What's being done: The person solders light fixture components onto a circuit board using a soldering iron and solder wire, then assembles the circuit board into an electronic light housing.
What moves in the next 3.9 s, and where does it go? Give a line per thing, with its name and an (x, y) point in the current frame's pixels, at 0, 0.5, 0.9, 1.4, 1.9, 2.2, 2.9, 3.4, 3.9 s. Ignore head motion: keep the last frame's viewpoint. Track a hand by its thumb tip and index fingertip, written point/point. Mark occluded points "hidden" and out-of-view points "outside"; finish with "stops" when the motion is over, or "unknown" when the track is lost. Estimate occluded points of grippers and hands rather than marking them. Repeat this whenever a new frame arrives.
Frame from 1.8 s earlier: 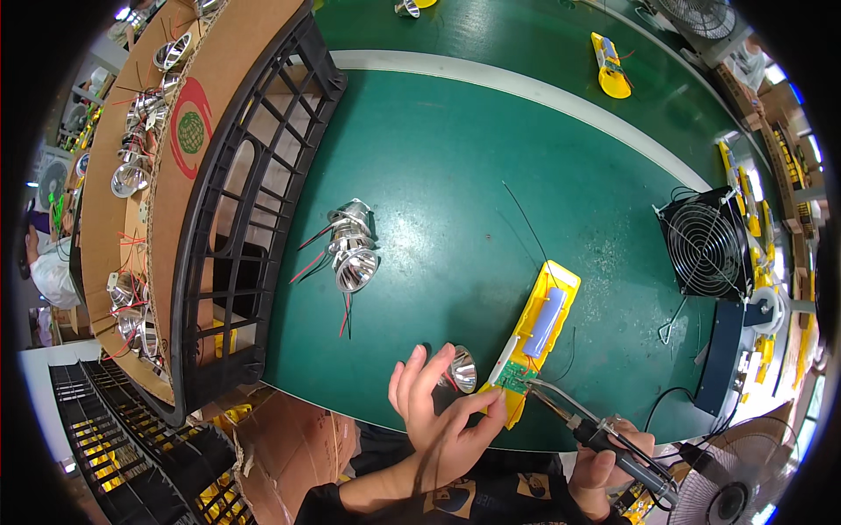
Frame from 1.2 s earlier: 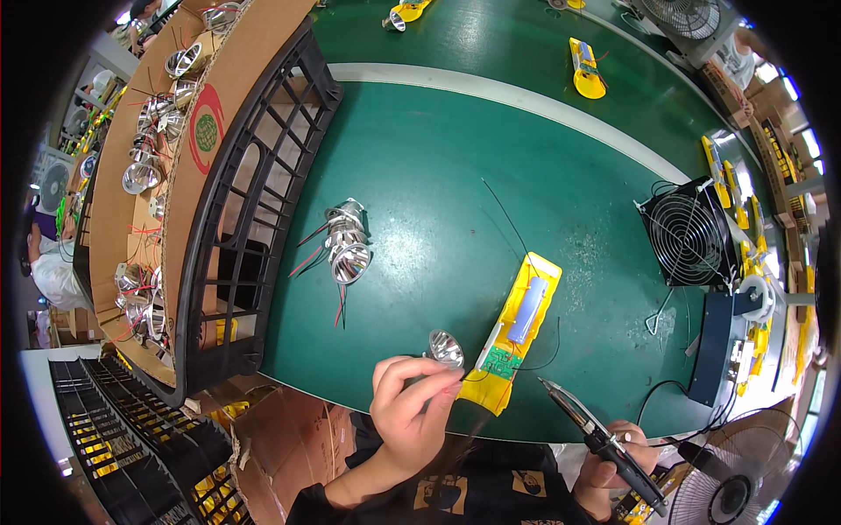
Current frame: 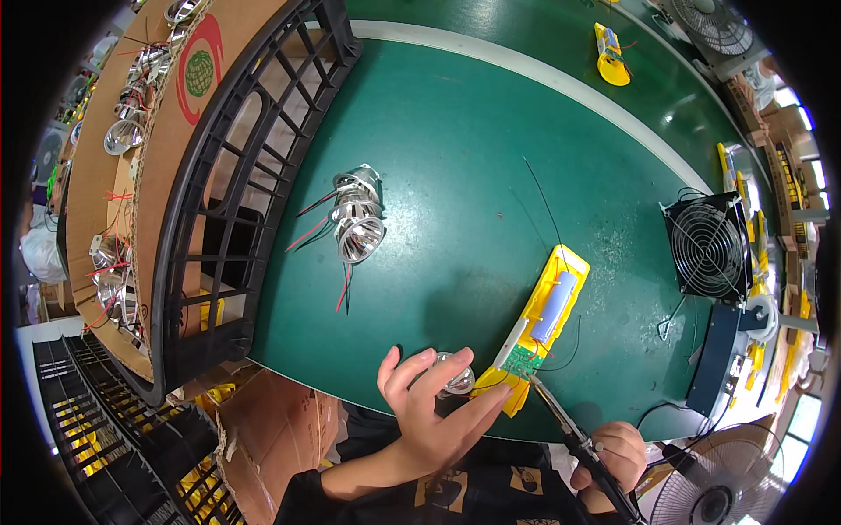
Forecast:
soldering iron with solder feeder: (586, 453) (585, 451) (582, 445) (582, 446) (582, 446) (581, 445) (587, 447) (593, 451) (611, 440)
left hand: (488, 397)/(495, 391) (485, 396)/(495, 387) (485, 397)/(493, 387) (486, 395)/(491, 386) (486, 395)/(490, 386) (484, 396)/(491, 387) (486, 392)/(487, 387) (480, 382)/(480, 383) (494, 386)/(475, 341)
right hand: (561, 471)/(597, 451) (563, 469)/(594, 446) (567, 471)/(597, 444) (567, 472)/(598, 447) (562, 476)/(597, 444) (561, 479)/(597, 444) (573, 482)/(606, 449) (573, 476)/(606, 448) (600, 455)/(611, 441)

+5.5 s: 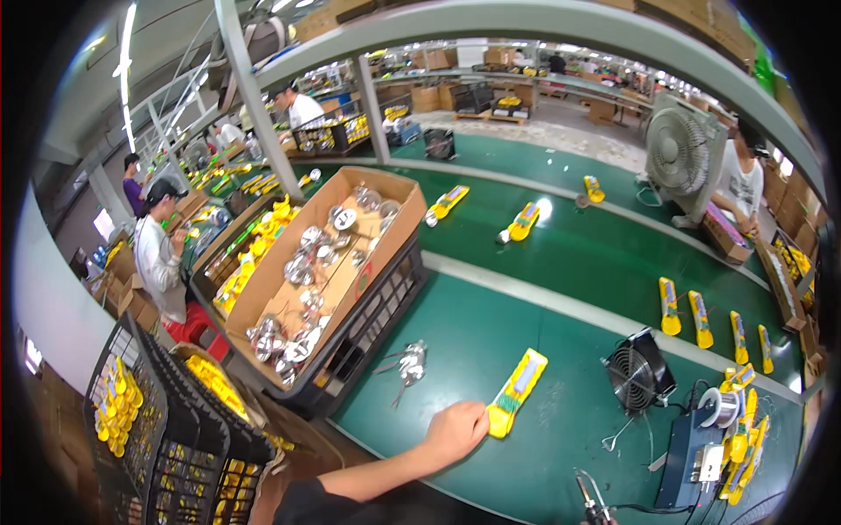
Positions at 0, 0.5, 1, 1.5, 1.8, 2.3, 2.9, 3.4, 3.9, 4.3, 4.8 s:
soldering iron with solder feeder: (595, 512) (581, 513) (578, 516) outside (557, 522) (527, 517) (523, 507) (525, 512) (523, 509) (537, 517) (540, 522)
yellow light housing with circuit board: (516, 391) (485, 436) stops
silver reflector with wires: (410, 373) (410, 373) (386, 408) (412, 438) (427, 454) stops
left hand: (486, 404)/(477, 411) (394, 404)/(385, 400) (375, 412)/(371, 411) (446, 466)/(443, 462) (460, 474)/(455, 470) (459, 474)/(454, 471) (460, 474)/(455, 472) (460, 474)/(455, 472) (460, 474)/(455, 472) (433, 472)/(430, 461) (433, 478)/(436, 470)
right hand: outside/(599, 518) (581, 520)/(586, 522) (577, 522)/(581, 523) outside/(582, 524) outside/(566, 521) outside/(534, 519) (503, 513)/(527, 503) (504, 519)/(525, 510) outside/(536, 509) outside/(552, 521) outside/(556, 521)

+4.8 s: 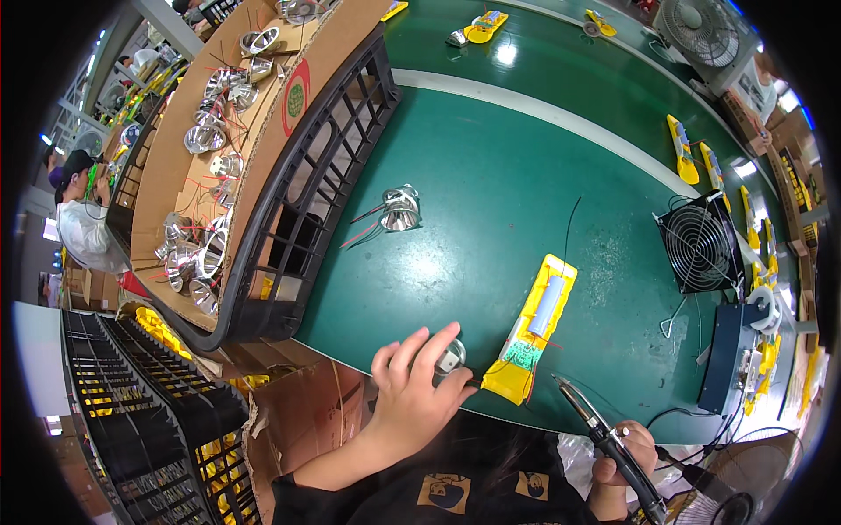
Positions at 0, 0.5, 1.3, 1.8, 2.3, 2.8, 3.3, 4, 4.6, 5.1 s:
soldering iron with solder feeder: (608, 442) (612, 443) (598, 431) (594, 430) (596, 431) (596, 429) (616, 434) (623, 441) (703, 444) (702, 437)
yellow light housing with circuit board: (535, 328) (535, 328) (535, 328) (535, 328) (535, 328) (535, 328) (535, 328) (535, 328) (546, 344) (501, 353)
silver reflector with wires: (448, 356) (446, 359) (460, 382) (461, 382) (461, 382) (462, 382) (462, 382) hidden hidden (556, 271)
left hand: (462, 387)/(466, 377) (466, 397)/(471, 398) (500, 390)/(493, 390) unknown
right hand: (594, 473)/(624, 439) (601, 468)/(613, 443) (577, 447)/(596, 429) (575, 441)/(593, 427) (576, 444)/(600, 427) (577, 445)/(604, 423) (604, 466)/(633, 431) (616, 464)/(636, 439) (701, 470)/(709, 452) (705, 456)/(710, 443)

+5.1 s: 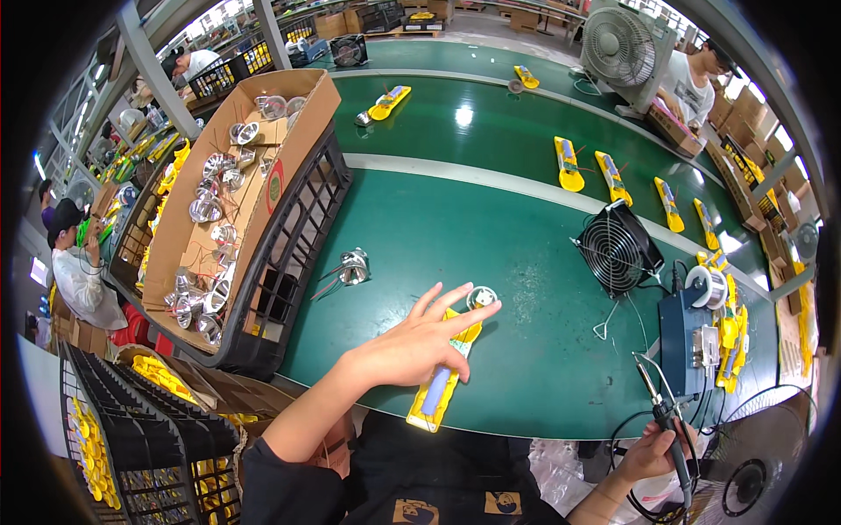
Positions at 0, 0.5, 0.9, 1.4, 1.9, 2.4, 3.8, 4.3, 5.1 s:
soldering iron with solder feeder: (666, 417) (612, 369) (553, 325) (536, 331) (533, 336) (530, 339) (583, 360) (594, 373) (570, 366)
yellow light housing with circuit board: (444, 371) (449, 370) (449, 370) (454, 366) (455, 363) (456, 362) (441, 349) (425, 355) (425, 355)
silver reflector with wires: (482, 301) (480, 305) (480, 305) (480, 305) (480, 305) (480, 305) (479, 306) (485, 319) (485, 319)
left hand: (440, 372)/(460, 375) (437, 383)/(441, 363) (455, 385)/(452, 377) (455, 390)/(449, 383) (456, 390)/(450, 382) (458, 390)/(451, 381) (435, 367)/(433, 362) (369, 431)/(385, 419) (429, 395)/(427, 388)
right hand: (673, 432)/(679, 422) (617, 380)/(625, 361) (556, 327)/(563, 312) (538, 328)/(544, 320) (537, 333)/(541, 323) (534, 336)/(539, 327) (594, 358)/(597, 345) (608, 370)/(611, 360) (580, 359)/(587, 352)

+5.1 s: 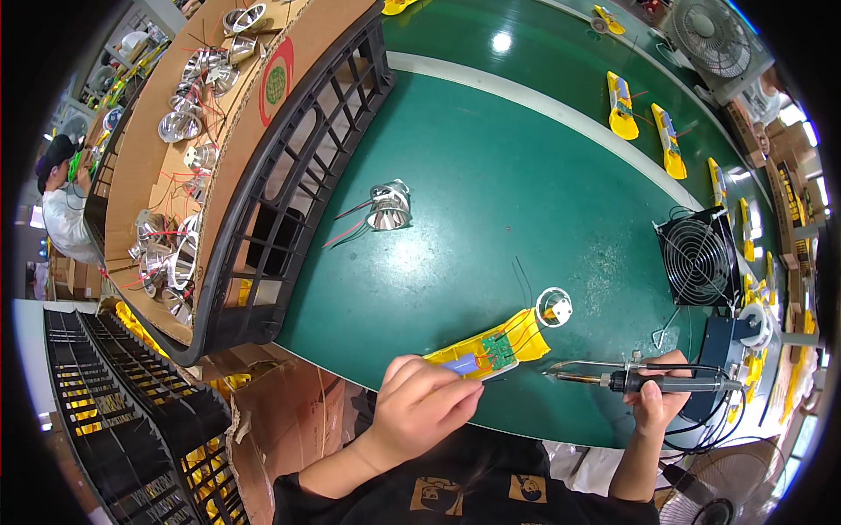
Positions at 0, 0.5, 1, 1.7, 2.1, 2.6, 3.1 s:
soldering iron with solder feeder: (631, 382) (605, 372) (598, 370) (606, 369) (610, 369) (614, 375) (634, 376)
left hand: (469, 387)/(471, 384) (476, 383)/(476, 381) (479, 385)/(472, 383) (476, 386)/(475, 380) (477, 384)/(474, 379) (472, 387)/(470, 377) (458, 383)/(457, 341)
right hand: (647, 382)/(648, 369) (617, 376)/(623, 356) (608, 375)/(614, 355) unknown

